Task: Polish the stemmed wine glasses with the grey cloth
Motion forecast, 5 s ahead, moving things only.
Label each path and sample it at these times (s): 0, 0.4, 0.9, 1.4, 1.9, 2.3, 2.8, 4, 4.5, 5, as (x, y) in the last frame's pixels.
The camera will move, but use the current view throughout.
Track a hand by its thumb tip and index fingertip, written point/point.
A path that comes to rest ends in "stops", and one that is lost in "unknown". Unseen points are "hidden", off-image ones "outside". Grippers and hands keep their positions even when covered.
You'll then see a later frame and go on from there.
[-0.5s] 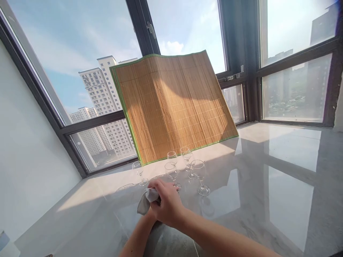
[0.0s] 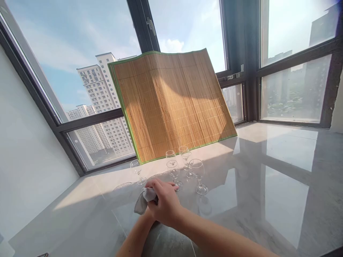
grey cloth: (145, 199) (147, 195) (155, 200) (157, 198) (157, 195) (158, 196) (155, 184) (163, 180) (160, 178) (159, 179)
clear stemmed wine glass: (137, 171) (137, 171) (137, 171) (137, 171) (138, 176) (139, 176) (147, 184) (152, 182) (144, 180) (137, 177)
right hand: (155, 204)/(145, 190) (157, 198)/(148, 187) (162, 195)/(155, 183) (166, 193)/(160, 180) (166, 191)/(160, 181) (165, 190)/(160, 182) (164, 185)/(156, 173) (166, 184)/(162, 169) (158, 180)/(159, 170) (163, 180)/(162, 170)

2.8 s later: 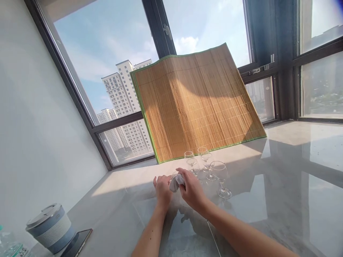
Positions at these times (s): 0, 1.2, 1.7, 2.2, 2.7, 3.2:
grey cloth: (176, 182) (183, 178) (181, 176) (180, 177) (177, 180) (169, 189)
clear stemmed wine glass: (169, 181) (175, 180) (168, 176) (161, 173) hidden hidden
right hand: (184, 184)/(177, 171) (186, 182)/(182, 168) (178, 178)/(179, 169) (183, 178)/(182, 169) (182, 182)/(178, 172) (175, 193)/(169, 183)

